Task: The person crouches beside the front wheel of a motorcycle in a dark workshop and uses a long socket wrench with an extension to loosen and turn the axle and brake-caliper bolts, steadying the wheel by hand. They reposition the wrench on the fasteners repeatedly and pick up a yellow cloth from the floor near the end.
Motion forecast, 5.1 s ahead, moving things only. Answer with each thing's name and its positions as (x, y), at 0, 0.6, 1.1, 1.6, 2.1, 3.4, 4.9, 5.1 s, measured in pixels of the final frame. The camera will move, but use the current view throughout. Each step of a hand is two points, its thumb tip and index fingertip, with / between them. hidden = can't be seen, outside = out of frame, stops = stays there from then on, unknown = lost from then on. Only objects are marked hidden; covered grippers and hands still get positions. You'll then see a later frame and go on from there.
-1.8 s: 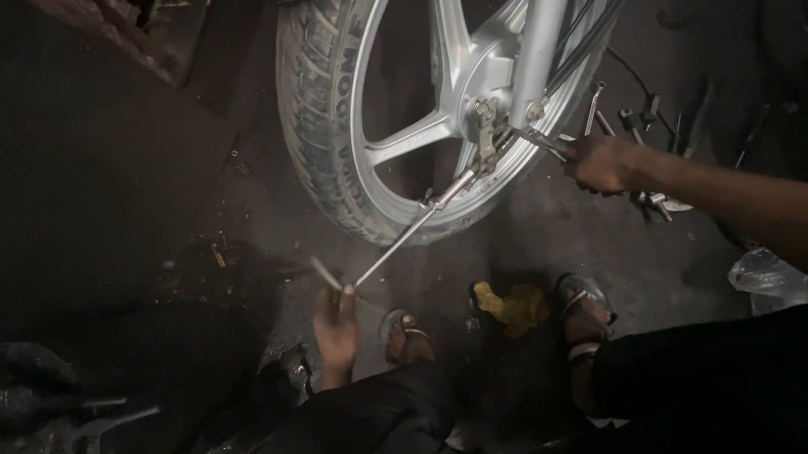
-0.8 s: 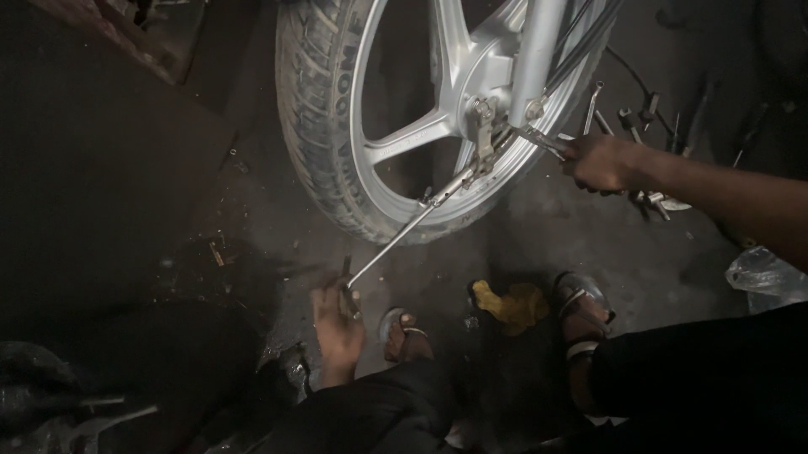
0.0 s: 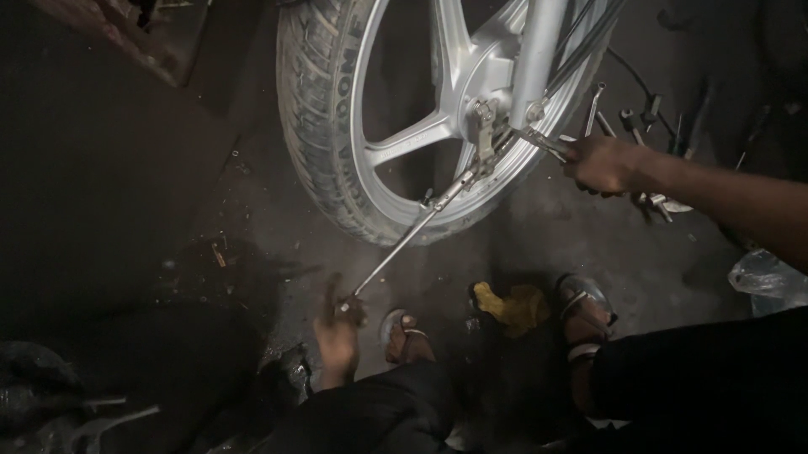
T-handle socket wrench: (405, 240) (406, 241) (407, 242) (402, 240) (405, 239) (455, 271) (455, 261) (456, 264)
left hand: (349, 306)/(338, 285) (332, 296)/(337, 285) (353, 296)/(344, 280) (353, 302)/(351, 284) (353, 304)/(350, 280) (449, 218)/(443, 212) (430, 308)/(426, 303) (432, 301)/(424, 297)
right hand: (564, 168)/(578, 181) (566, 168)/(579, 178) (567, 171)/(580, 181) (568, 169)/(581, 179) (566, 170)/(580, 181) (580, 183)/(577, 176) stops

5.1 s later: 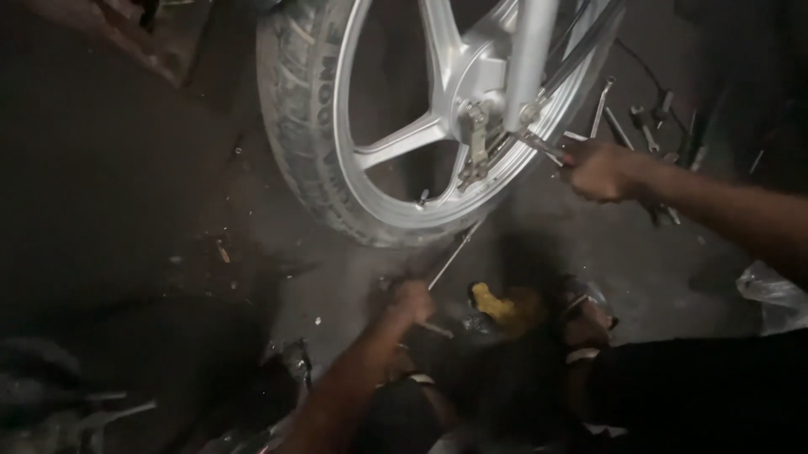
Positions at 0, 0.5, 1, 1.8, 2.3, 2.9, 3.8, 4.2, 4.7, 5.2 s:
T-handle socket wrench: (451, 260) (389, 291) (402, 258) (398, 231) (397, 238) (395, 237) stops
left hand: (424, 297)/(417, 293) (367, 318)/(353, 321) (357, 317)/(361, 296) (345, 281)/(346, 268) (340, 285)/(342, 275) (332, 296)/(329, 270) (331, 290)/(333, 272) (334, 295)/(335, 274) (336, 301)/(337, 272) (329, 293)/(335, 281)
right hand: (575, 178)/(574, 173) (577, 171)/(583, 173) (562, 171)/(576, 183) stops

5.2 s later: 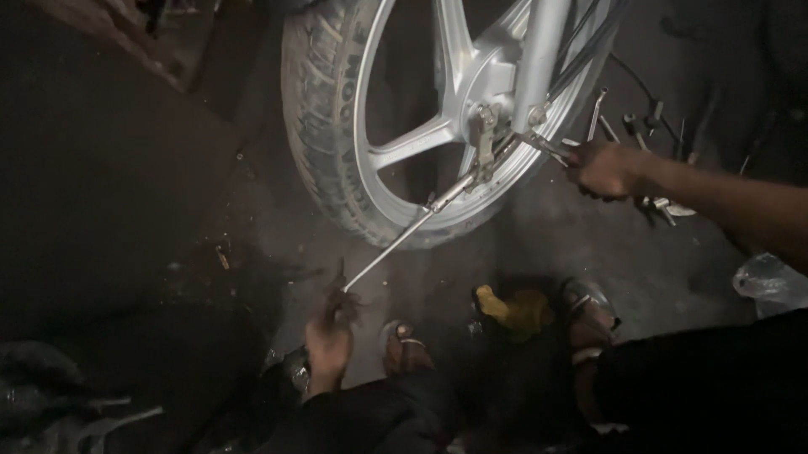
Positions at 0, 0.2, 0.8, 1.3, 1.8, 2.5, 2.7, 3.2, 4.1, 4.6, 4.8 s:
left hand: (341, 297)/(347, 285) (345, 288)/(342, 276) (346, 289)/(345, 279) (346, 288)/(342, 271) (347, 294)/(348, 280) (346, 290)/(334, 272) (341, 299)/(337, 279) (339, 300)/(339, 281) stops

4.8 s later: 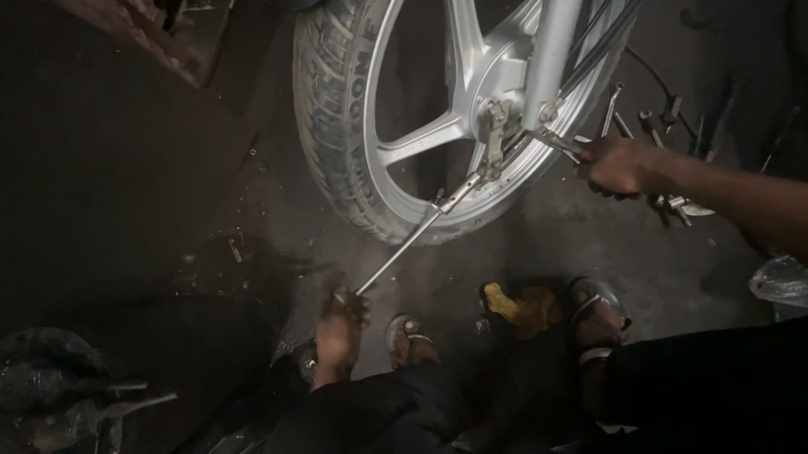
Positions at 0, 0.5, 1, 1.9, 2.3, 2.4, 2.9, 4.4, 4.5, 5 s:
T-handle socket wrench: (414, 237) (419, 241) (413, 234) (412, 239) (417, 242) (416, 246) (471, 269) stops
red-handled pliers: (571, 150) (570, 151) (566, 148) (568, 148) (570, 149) (570, 148) (567, 148) (587, 188) (602, 207) (629, 241)
yellow cloth: (523, 308) (523, 308) (523, 308) (523, 308) (523, 308) (523, 308) (523, 308) (523, 308) (523, 308) (518, 254)
left hand: (347, 296)/(348, 283) (354, 291)/(354, 281) (355, 291)/(358, 286) (349, 288)/(363, 290) (363, 307)/(372, 304) (365, 311)/(370, 308) (424, 301)/(430, 315) (522, 288)/(509, 275) (524, 308)/(517, 290) (541, 252)/(529, 245)
right hand: (580, 169)/(593, 180) (579, 172)/(591, 183) (578, 169)/(593, 182) (579, 170)/(593, 181) (578, 169)/(591, 179) (578, 168)/(589, 179) (582, 167)/(595, 181) (613, 218)/(606, 209) (620, 214)/(620, 197) (530, 262)/(529, 264)

